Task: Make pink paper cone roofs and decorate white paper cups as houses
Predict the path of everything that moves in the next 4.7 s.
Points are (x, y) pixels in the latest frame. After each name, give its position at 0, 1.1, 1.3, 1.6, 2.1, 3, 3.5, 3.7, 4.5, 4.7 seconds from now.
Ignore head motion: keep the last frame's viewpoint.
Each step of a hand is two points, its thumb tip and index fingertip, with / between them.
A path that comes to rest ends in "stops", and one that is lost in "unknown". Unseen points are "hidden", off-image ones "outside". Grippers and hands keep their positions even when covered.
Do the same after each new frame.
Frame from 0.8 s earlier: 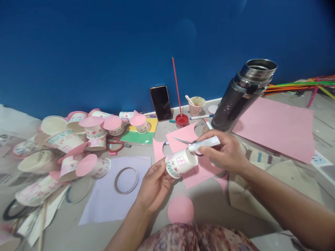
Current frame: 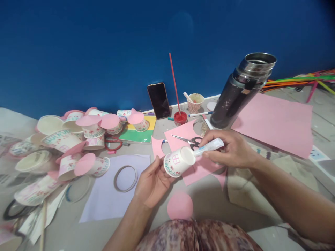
decorated paper cup: (179, 162) (148, 140) (144, 142) (139, 144) stops
white glue tube: (210, 146) (208, 135) (207, 136) (207, 138) (201, 143) (196, 153) (186, 156) (185, 157) (186, 156) (184, 159)
pink paper cone roof: (180, 206) (180, 206) (180, 206) (180, 206) (185, 202) (178, 154) (177, 157) (175, 158) (179, 155) (178, 158)
left hand: (160, 156)/(167, 157) (147, 139)/(147, 138) (143, 144)/(140, 140) (170, 196)/(171, 172) (175, 209)/(187, 191) (163, 144)/(176, 142) (162, 145)/(179, 145) (161, 145)/(178, 145) (163, 149)/(179, 141) (162, 148)/(181, 143)
right hand: (205, 151)/(202, 149) (200, 139)/(202, 137) (200, 139)/(201, 137) (200, 142)/(202, 139) (196, 147)/(195, 144) (191, 156)/(188, 150) (186, 159)/(181, 154) (188, 159)/(180, 157) (188, 158)/(182, 155) (187, 161)/(180, 157)

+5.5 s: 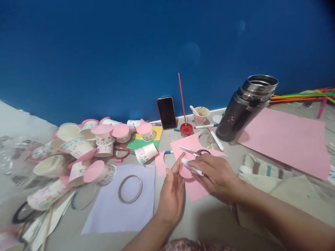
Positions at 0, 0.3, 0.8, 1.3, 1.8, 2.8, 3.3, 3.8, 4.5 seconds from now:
white glue tube: (192, 167) (191, 166) (192, 171) (187, 170) (183, 168) (180, 169) (188, 170) (194, 168) (195, 165)
pink paper cone roof: (185, 168) (184, 170) (183, 170) (182, 170) (182, 170) (180, 171) (184, 173) (186, 171) (181, 177)
right hand: (194, 169)/(187, 165) (194, 168)/(187, 165) (192, 170)/(186, 164) (193, 171)/(185, 167) (190, 174)/(183, 170) (189, 174)/(184, 172) (193, 172)/(185, 168) (192, 169)/(188, 162) (192, 165)/(188, 162)

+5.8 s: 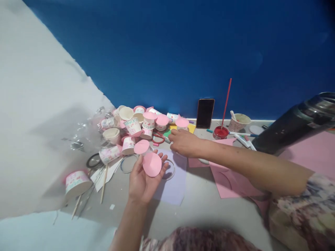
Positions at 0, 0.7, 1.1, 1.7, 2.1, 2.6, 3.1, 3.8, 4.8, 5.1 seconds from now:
decorated paper cup: hidden (184, 142) (204, 151) (201, 154) (199, 153) (193, 157) (192, 162) (199, 164) stops
pink paper cone roof: (152, 164) (169, 161) (196, 163) (193, 164) (192, 163) (194, 168) (191, 165) (187, 161) stops
left hand: (144, 155)/(155, 151) (161, 152)/(171, 148) (182, 148)/(201, 146) (183, 149)/(200, 146) (182, 149)/(198, 146) (186, 150)/(199, 147) (183, 148)/(199, 148) (179, 147)/(195, 149) (178, 147)/(195, 147) (177, 147)/(190, 146)
right hand: (174, 149)/(176, 151) (188, 133)/(187, 136) (217, 154)/(215, 156) (212, 160)/(209, 162) (210, 160)/(205, 162) (219, 152)/(213, 152) (210, 173)/(210, 142) (204, 177)/(203, 150) (206, 174)/(201, 150) (205, 175)/(201, 151)

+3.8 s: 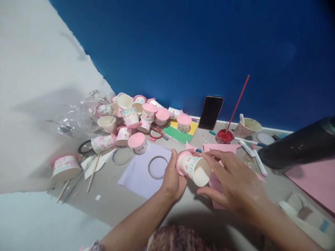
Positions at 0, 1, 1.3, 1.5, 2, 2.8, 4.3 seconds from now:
decorated paper cup: (195, 169) (195, 169) (194, 169) (193, 170) (193, 171) (215, 148) (115, 164)
pink paper cone roof: (182, 163) (182, 163) (180, 163) (179, 164) (180, 163) (203, 139) (100, 158)
left hand: (176, 147)/(193, 151) (174, 146)/(193, 149) (173, 146)/(188, 147) (177, 147)/(190, 149) (181, 148)/(193, 150) (178, 147)/(186, 145) (112, 163)/(103, 156)
right hand: (199, 185)/(202, 155) (201, 182)/(200, 155) (200, 183)/(199, 156) (200, 184)/(196, 157) (201, 183)/(197, 160) (227, 140)/(209, 145) (202, 165)/(195, 167)

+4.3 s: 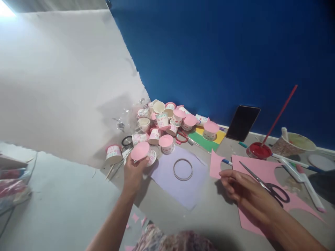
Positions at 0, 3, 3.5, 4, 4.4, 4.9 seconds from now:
decorated paper cup: (148, 158) (174, 101) stops
pink paper cone roof: (140, 151) (173, 93) stops
plain white paper cup: hidden (137, 120) (159, 135) (192, 158) (236, 187) (232, 186)
left hand: (148, 156)/(141, 149) (137, 109)/(136, 106) unknown
right hand: (232, 174)/(222, 175) (230, 172)/(221, 176) (231, 172)/(222, 176) (236, 168)/(227, 170) outside/(333, 184) (264, 177)/(261, 188)

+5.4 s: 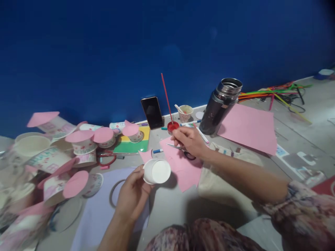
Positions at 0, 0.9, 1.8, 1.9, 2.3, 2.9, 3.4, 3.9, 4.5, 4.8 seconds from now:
plain white paper cup: (157, 172) (161, 164) (159, 175) (160, 175) (158, 160) (141, 167) (156, 169) stops
white marker with pink cap: (203, 135) (203, 135) (203, 135) (203, 135) (203, 135) (203, 135) (203, 135) (203, 135) (203, 135) (195, 133)
left hand: (147, 170)/(147, 170) (153, 165)/(153, 170) (156, 170)/(165, 168) (156, 168)/(168, 171) (156, 177)/(152, 159) (140, 163)/(141, 157) (161, 173)/(153, 162) (161, 172)/(150, 157) (146, 173)/(142, 164) (144, 173)/(142, 166)
right hand: (171, 133)/(173, 145) (169, 173)/(165, 152) (173, 163)/(166, 157) (172, 166)/(165, 163) (164, 170)/(162, 169) (184, 139)/(187, 143) (198, 138)/(204, 140) (202, 136)/(206, 139) (204, 138)/(204, 139) (202, 139)/(203, 139)

